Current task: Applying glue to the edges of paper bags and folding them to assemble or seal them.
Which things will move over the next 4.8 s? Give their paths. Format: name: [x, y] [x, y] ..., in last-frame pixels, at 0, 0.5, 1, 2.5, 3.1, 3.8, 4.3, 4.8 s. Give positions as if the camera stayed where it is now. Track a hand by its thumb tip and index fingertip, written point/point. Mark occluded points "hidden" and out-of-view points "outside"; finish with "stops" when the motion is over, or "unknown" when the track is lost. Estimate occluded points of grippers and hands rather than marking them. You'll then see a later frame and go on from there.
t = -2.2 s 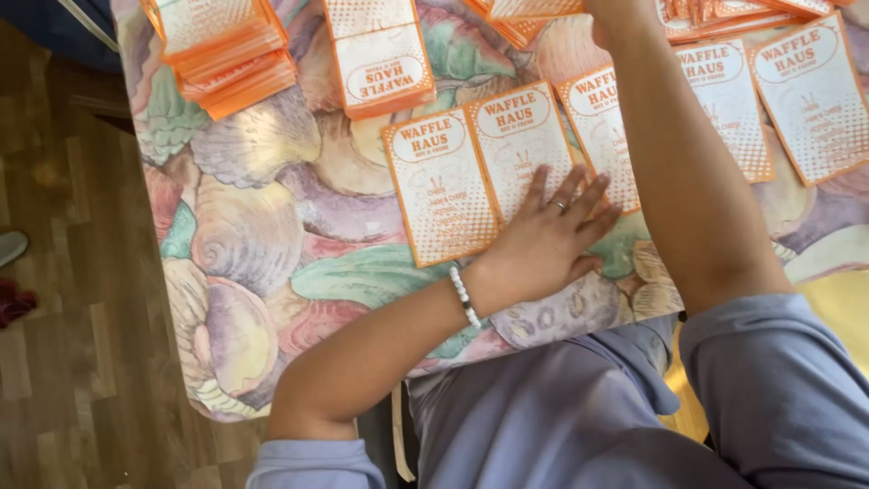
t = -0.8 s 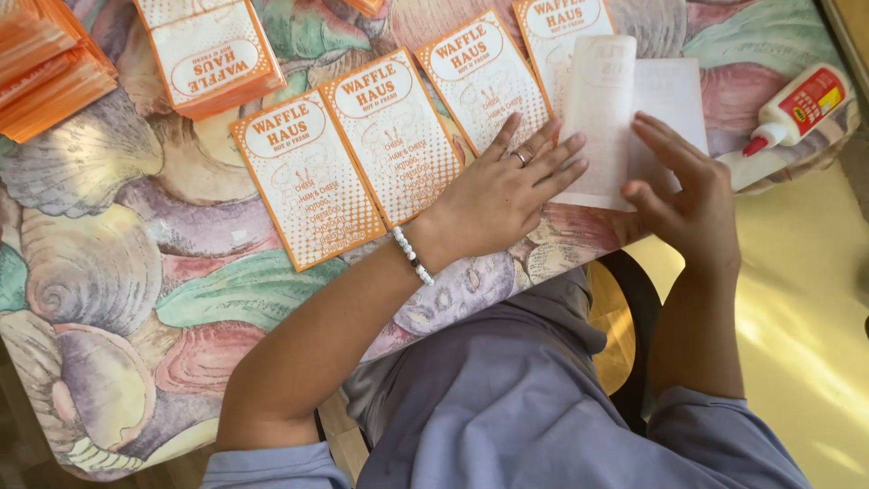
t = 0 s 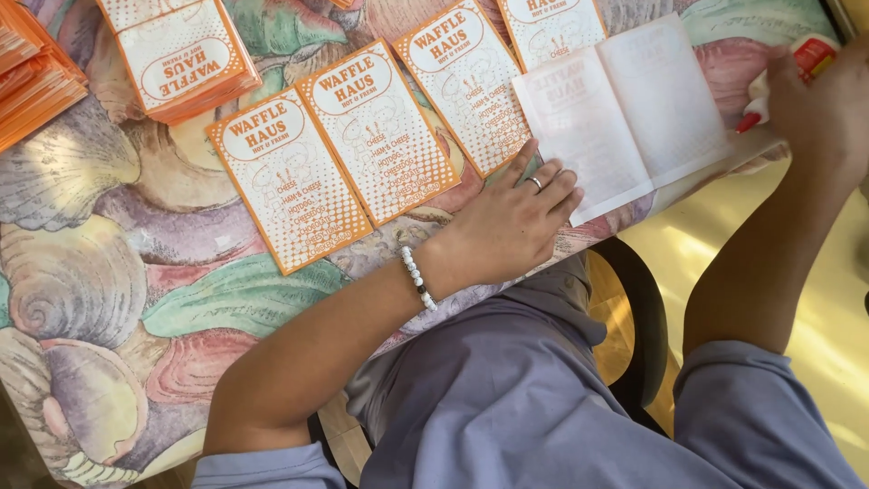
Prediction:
white glue bottle with red nozzle: [798, 71] [794, 119] [661, 201] [658, 230] [712, 199] [708, 199] [738, 190] [745, 187]
left hand: [558, 230]/[577, 191] [553, 232]/[574, 194] [550, 247]/[574, 213] [541, 254]/[566, 219] [538, 256]/[568, 219] [544, 246]/[565, 218] [543, 240]/[561, 220] [546, 241]/[572, 217]
right hand: [774, 47]/[846, 44] [835, 84]/[827, 92] [618, 208]/[659, 193] [636, 225]/[722, 243] [690, 187]/[737, 209] [694, 186]/[765, 199] [727, 169]/[755, 184] [737, 167]/[764, 179]

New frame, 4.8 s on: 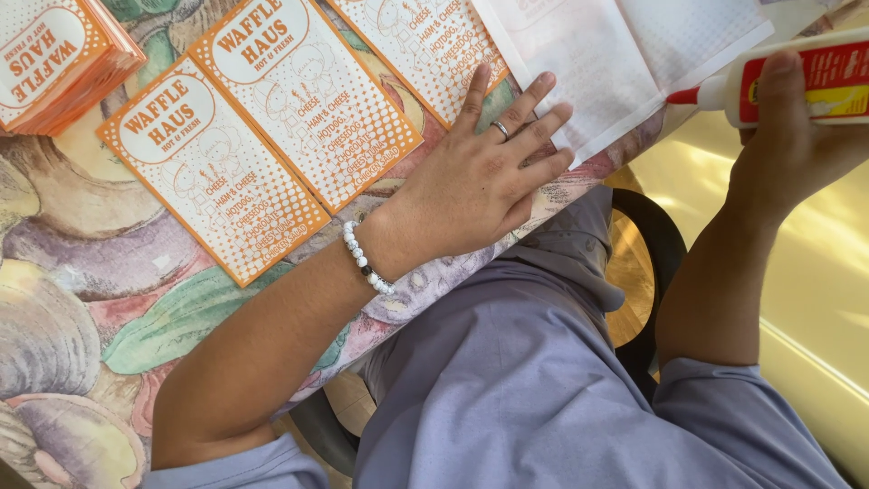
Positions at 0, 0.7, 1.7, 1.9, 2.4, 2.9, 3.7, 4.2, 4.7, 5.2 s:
orange and white Waffle Haus paper bag: [625, 27] [583, 30] [532, 85] [527, 87] stops
white glue bottle with red nozzle: [794, 84] [864, 124] [631, 216] [644, 209] [635, 208] [597, 226] [710, 173] [729, 161] [746, 150] [755, 142]
left hand: [539, 192]/[567, 158] [542, 125]/[558, 94] [530, 166]/[545, 106] [522, 207]/[556, 156] stops
right hand: [776, 53]/[813, 64] outside [585, 196]/[623, 188] [601, 196]/[687, 196] [601, 191]/[693, 206] [577, 208]/[672, 216] [678, 148]/[758, 176] [710, 125]/[766, 139] [736, 114]/[760, 133] [754, 105]/[781, 123]

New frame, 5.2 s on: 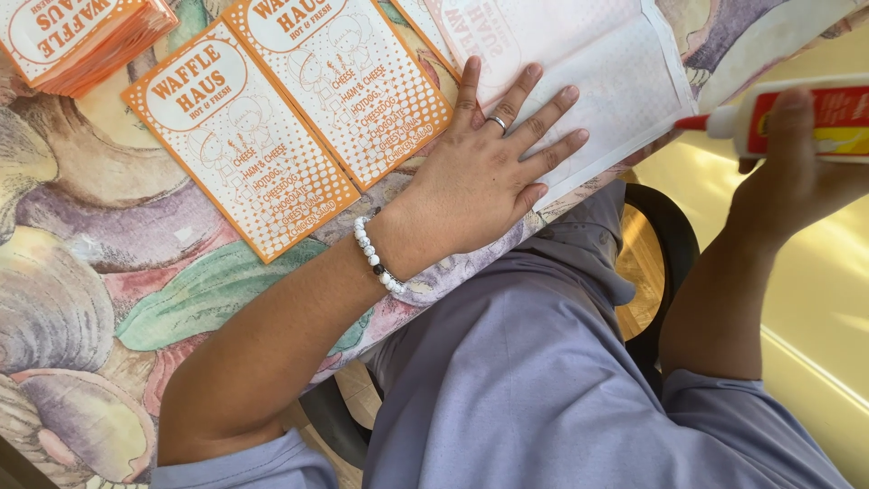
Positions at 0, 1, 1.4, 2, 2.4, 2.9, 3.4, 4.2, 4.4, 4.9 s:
orange and white Waffle Haus paper bag: [563, 62] [557, 79] [543, 137] [554, 128] [579, 190] [585, 185] [584, 177] [316, 139] [268, 128] [236, 60]
white glue bottle with red nozzle: [801, 121] outside outside stops
left hand: [549, 189]/[588, 136] [547, 209]/[579, 153] [511, 235]/[544, 206] [514, 242]/[532, 228] [533, 308]/[551, 273] [527, 219]/[551, 168] [530, 223]/[554, 168] [128, 167]/[71, 93] unknown

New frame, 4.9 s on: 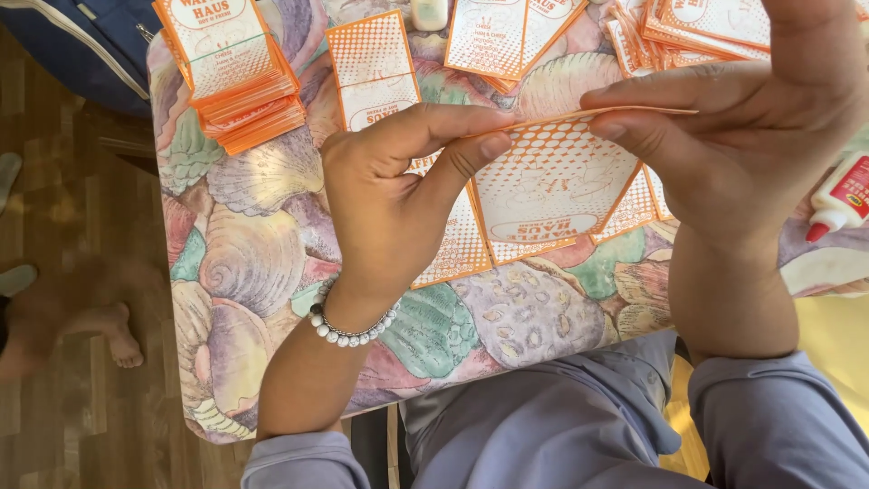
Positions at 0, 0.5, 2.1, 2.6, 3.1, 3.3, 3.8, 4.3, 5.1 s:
orange and white Waffle Haus paper bag: [563, 174] [537, 143] [543, 96] [554, 94] [590, 139] [626, 240] [622, 290] [634, 291] [632, 304]
left hand: [501, 132]/[502, 117] [483, 116]/[470, 108] [431, 68]/[415, 56] [435, 71]/[427, 59] [462, 110]/[455, 114] [508, 220]/[506, 228] [561, 343]/[576, 287] [560, 342]/[577, 287] [597, 404]/[601, 346]
right hand: [587, 99]/outside [595, 87]/outside [639, 35]/[659, 11] unknown

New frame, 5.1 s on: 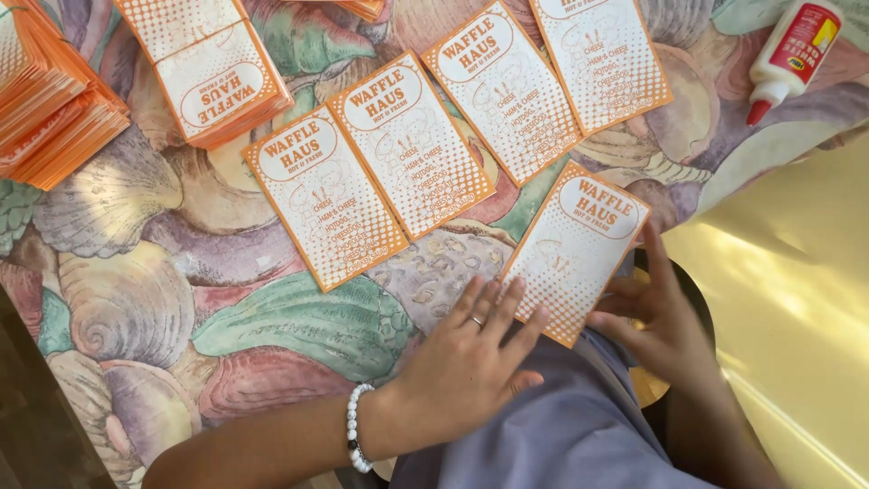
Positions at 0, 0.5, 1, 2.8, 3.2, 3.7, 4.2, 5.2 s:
orange and white Waffle Haus paper bag: [573, 253] [628, 60] [598, 50] [619, 70] [611, 65] [639, 45] [644, 59] [720, 37]
orange and white Waffle Haus paper bag: [599, 49] [599, 49] [599, 49] [599, 49] [599, 49] [599, 49] [599, 49] [566, 103]
left hand: [547, 382]/[545, 312] [528, 355]/[513, 310] [519, 352]/[508, 308] [589, 196]/[574, 162] [570, 142]/[563, 84] [569, 145]/[568, 88] [580, 84]/[558, 43] [553, 103]/[527, 67]
right hand: [594, 321]/[649, 222] [653, 58]/[689, 61] [595, 52]/[658, 55] [631, 30]/[681, 54] [604, 45]/[671, 52] [652, 16]/[694, 15] [681, 9]/[676, 15] [718, 7]/outside

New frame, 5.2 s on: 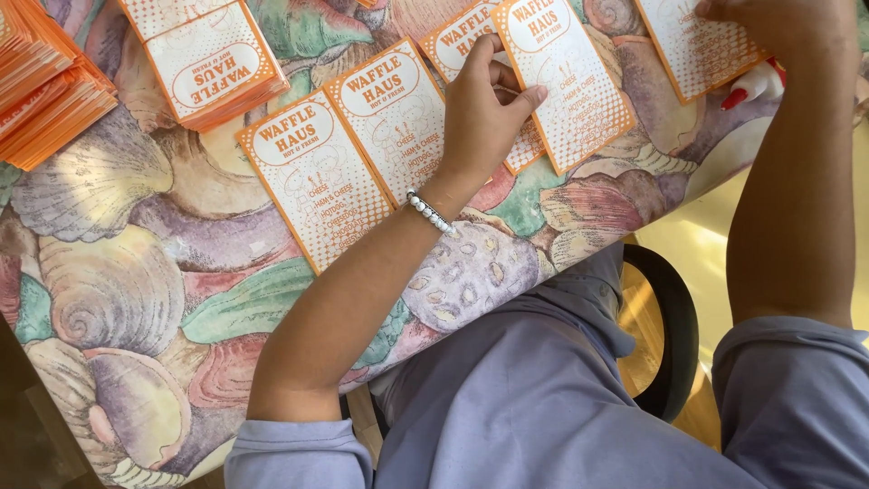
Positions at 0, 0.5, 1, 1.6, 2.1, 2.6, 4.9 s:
white glue bottle with red nozzle: [760, 84] [760, 84] [829, 112] [828, 109] [828, 109] [828, 109] hidden
orange and white Waffle Haus paper bag: [565, 82] [566, 83] [590, 106] [587, 98] [587, 97] [584, 78] [612, 141]
left hand: [546, 91]/[522, 54] [546, 93]/[521, 53] [560, 115]/[526, 35] [600, 161]/[608, 165] [600, 150]/[656, 108] [596, 131]/[626, 89] [577, 209]/[609, 178]
right hand: [701, 7]/outside outside [782, 123]/[805, 76] [789, 64]/[838, 45] [727, 23]/[780, 39] [635, 151]/[673, 95] unknown

